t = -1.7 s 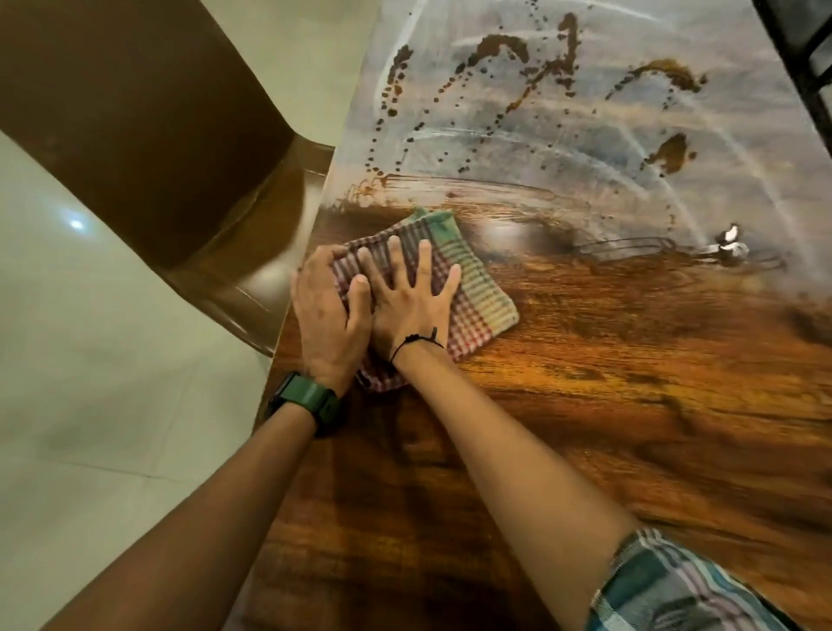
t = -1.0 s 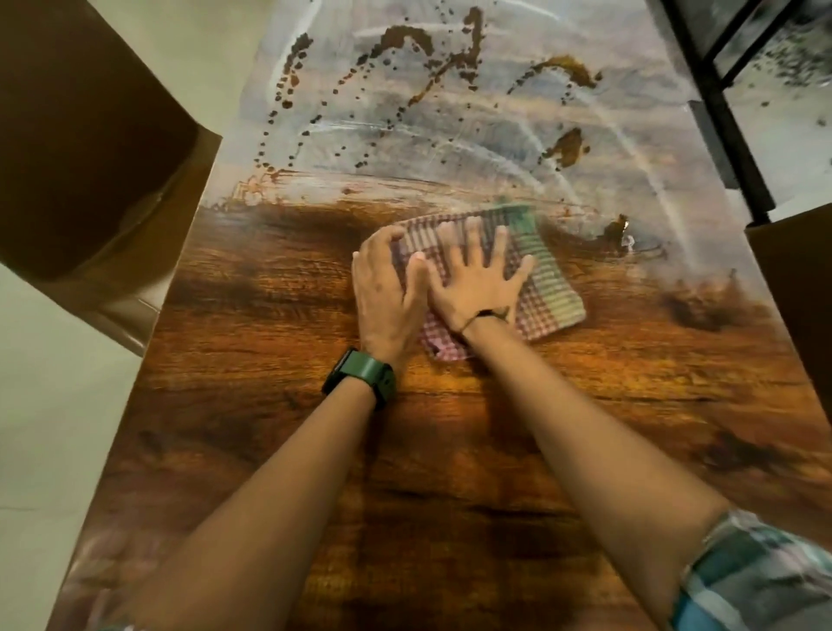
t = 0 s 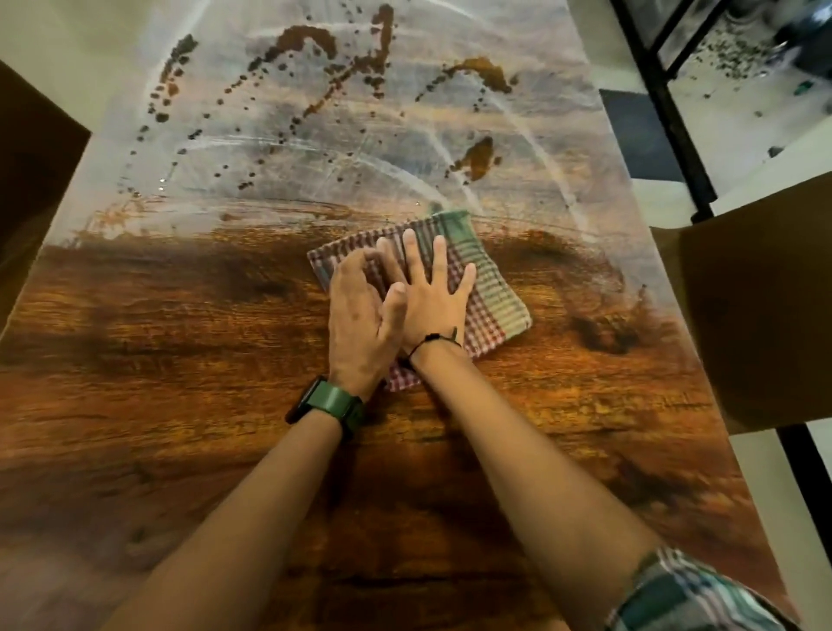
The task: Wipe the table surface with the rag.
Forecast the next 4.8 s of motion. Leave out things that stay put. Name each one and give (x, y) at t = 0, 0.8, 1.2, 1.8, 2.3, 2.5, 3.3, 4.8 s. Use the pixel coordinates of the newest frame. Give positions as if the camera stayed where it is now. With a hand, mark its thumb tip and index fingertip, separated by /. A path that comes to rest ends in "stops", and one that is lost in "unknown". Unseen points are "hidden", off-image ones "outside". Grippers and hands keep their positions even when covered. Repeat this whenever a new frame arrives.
red and green checkered rag: (421, 294) (596, 335) (610, 255) (616, 268) (657, 397) (664, 415) (568, 317) outside
left hand: (404, 277)/(379, 253) (508, 271)/(485, 242) (520, 261)/(485, 238) (521, 272)/(488, 246) (523, 273)/(489, 252) (520, 275)/(492, 250) (505, 264)/(477, 238) outside
right hand: (377, 288)/(382, 240) (539, 324)/(548, 278) (581, 231)/(598, 205) (599, 242)/(621, 213) (624, 374)/(644, 329) (634, 388)/(654, 339) (510, 318)/(510, 268) outside/(46, 546)

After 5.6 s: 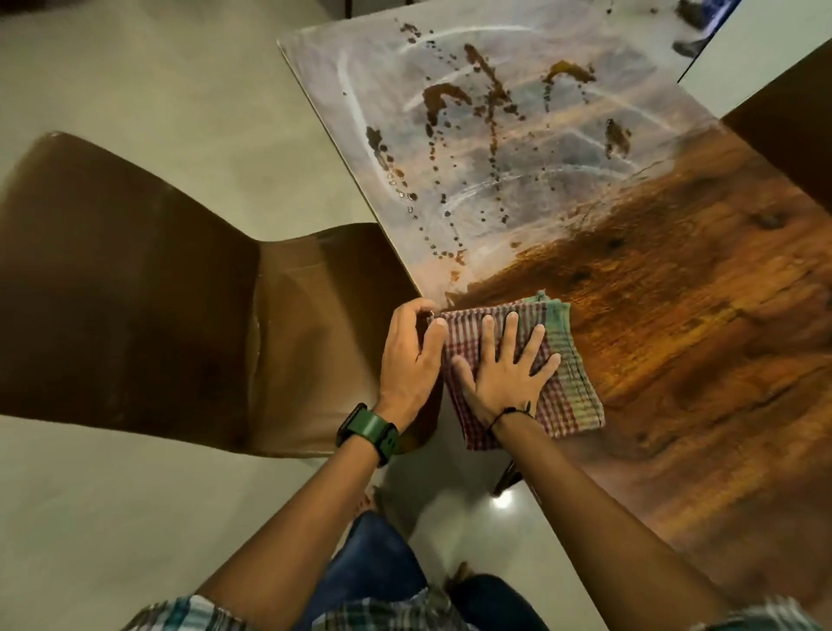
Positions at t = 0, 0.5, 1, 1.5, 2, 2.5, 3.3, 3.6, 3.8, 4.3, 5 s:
red and green checkered rag: (517, 368) (453, 268) (440, 242) (413, 204) (411, 210) (383, 165) (383, 162) (391, 178) (441, 247) (402, 142) (472, 200)
left hand: (440, 319)/(439, 306) (417, 250)/(414, 247) (407, 200)/(407, 200) (374, 175)/(376, 172) (356, 143)/(356, 142) (370, 164)/(370, 159) (364, 139)/(364, 136) (360, 137)/(361, 136) (357, 133)/(357, 139) (378, 162)/(379, 160) (419, 152)/(403, 144)
right hand: (458, 356)/(492, 319) (402, 263)/(423, 224) (396, 245)/(404, 211) (369, 207)/(379, 173) (369, 220)/(373, 190) (347, 174)/(341, 143) (347, 167)/(345, 144) (352, 183)/(350, 153) (398, 255)/(398, 230) (372, 141)/(373, 118) (434, 199)/(436, 171)

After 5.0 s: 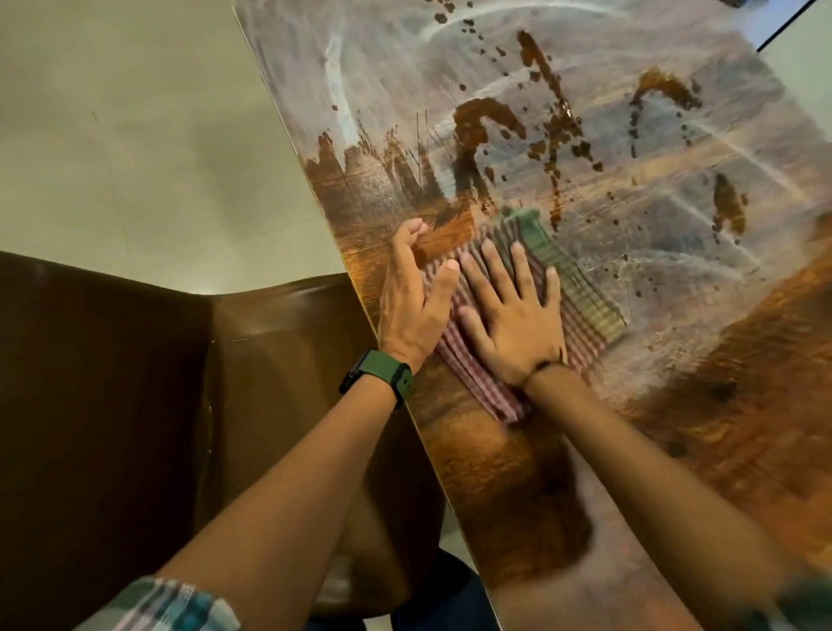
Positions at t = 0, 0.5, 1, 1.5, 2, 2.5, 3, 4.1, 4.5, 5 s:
red and green checkered rag: (523, 312) (535, 327) (512, 247) (435, 199) (474, 181) (561, 174) (587, 247) (653, 238) (638, 387) (676, 365)
left hand: (453, 257)/(424, 222) (473, 256)/(448, 215) (460, 216)/(430, 182) (464, 217)/(425, 181) (466, 214)/(430, 182) (468, 218)/(434, 180) (550, 198)/(532, 164) (611, 246)/(594, 215) (619, 249)/(603, 218) (619, 251)/(610, 219)
right hand: (464, 305)/(468, 253) (474, 328)/(485, 273) (458, 254)/(452, 207) (393, 214)/(383, 165) (422, 177)/(427, 131) (519, 155)/(539, 122) (533, 234)/(544, 187) (616, 217)/(643, 189) (588, 362)/(616, 319) (635, 337)/(668, 302)

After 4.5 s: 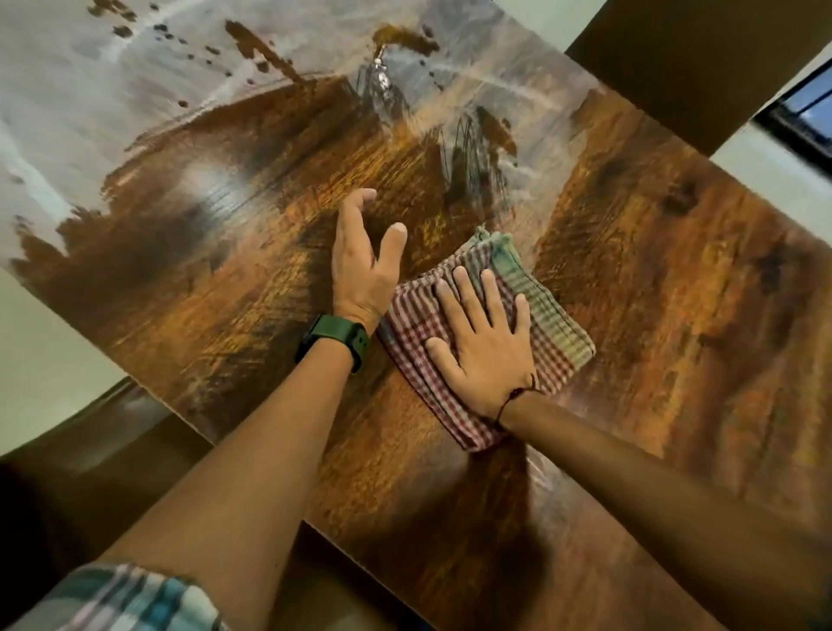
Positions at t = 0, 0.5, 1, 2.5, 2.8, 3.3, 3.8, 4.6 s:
red and green checkered rag: (484, 338) (507, 301) (520, 231) (481, 190) (574, 103) (558, 178) (550, 86) (536, 84)
left hand: (399, 222)/(378, 195) (399, 225)/(383, 194) (395, 214)/(381, 186) (503, 172)/(476, 135) (523, 152)/(508, 120) (524, 140)/(494, 113) (526, 147)/(507, 110) (527, 149)/(504, 108)
right hand: (431, 337)/(441, 283) (463, 292)/(479, 246) (489, 235)/(481, 192) (446, 198)/(438, 151) (536, 82)/(544, 57) (511, 177)/(512, 133) (521, 58)/(523, 38) (500, 69)/(502, 38)

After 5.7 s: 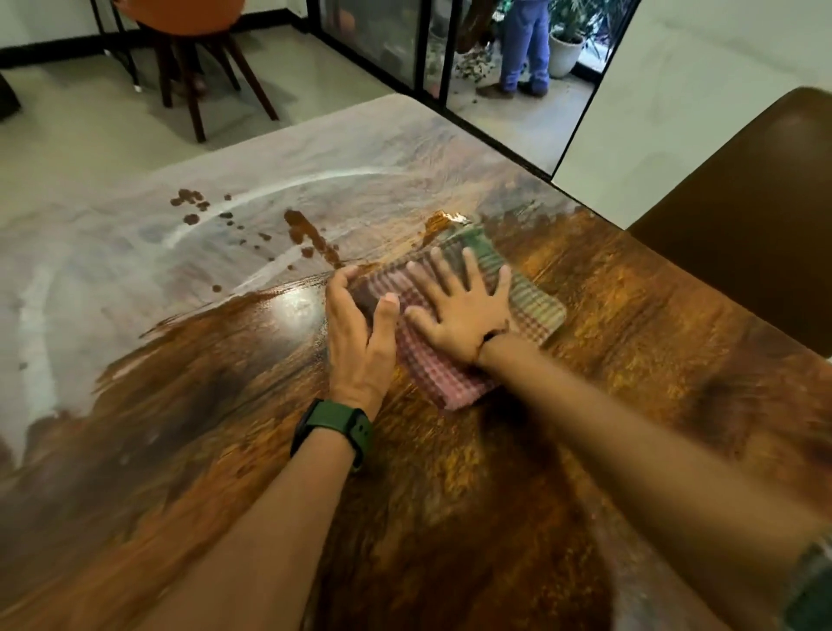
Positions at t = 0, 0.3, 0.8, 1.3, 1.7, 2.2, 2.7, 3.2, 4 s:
red and green checkered rag: (458, 315) (434, 316) (419, 310) (521, 244) (457, 299) (555, 220) (550, 233) (536, 245) (478, 293)
left hand: (391, 291)/(362, 264) (390, 300)/(355, 269) (402, 298)/(373, 269) (413, 305)/(390, 268) (426, 269)/(395, 248) (446, 255)/(415, 227) (440, 251)/(415, 229) (436, 251)/(413, 229) (311, 345)/(298, 317)
right hand: (403, 307)/(409, 260) (384, 310)/(376, 266) (372, 311)/(368, 263) (474, 228)/(483, 201) (405, 285)/(415, 244) (521, 197)/(540, 180) (499, 215)/(526, 193) (491, 228)/(504, 203) (427, 273)/(443, 239)

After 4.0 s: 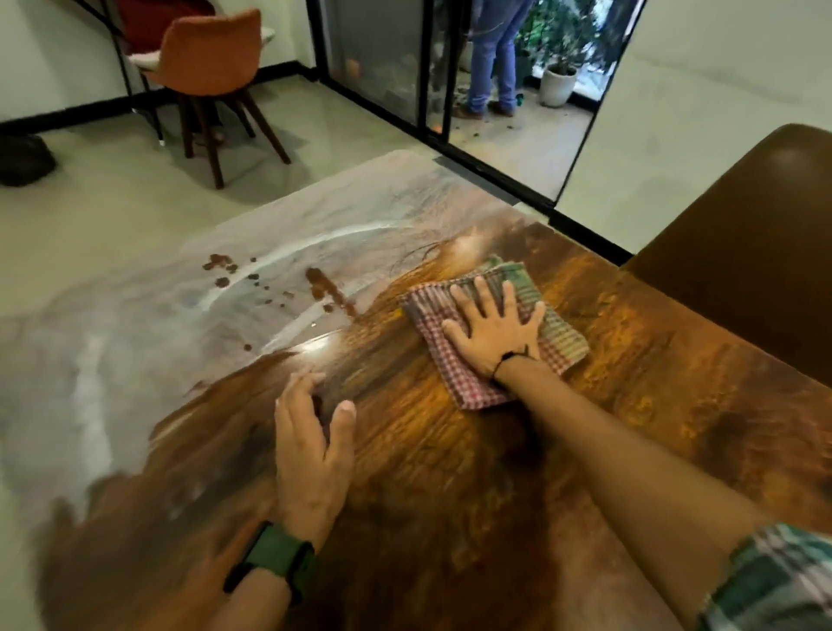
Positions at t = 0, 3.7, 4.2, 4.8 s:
red and green checkered rag: (494, 333) hidden hidden (100, 446)
left hand: (345, 401)/(330, 370) outside outside outside

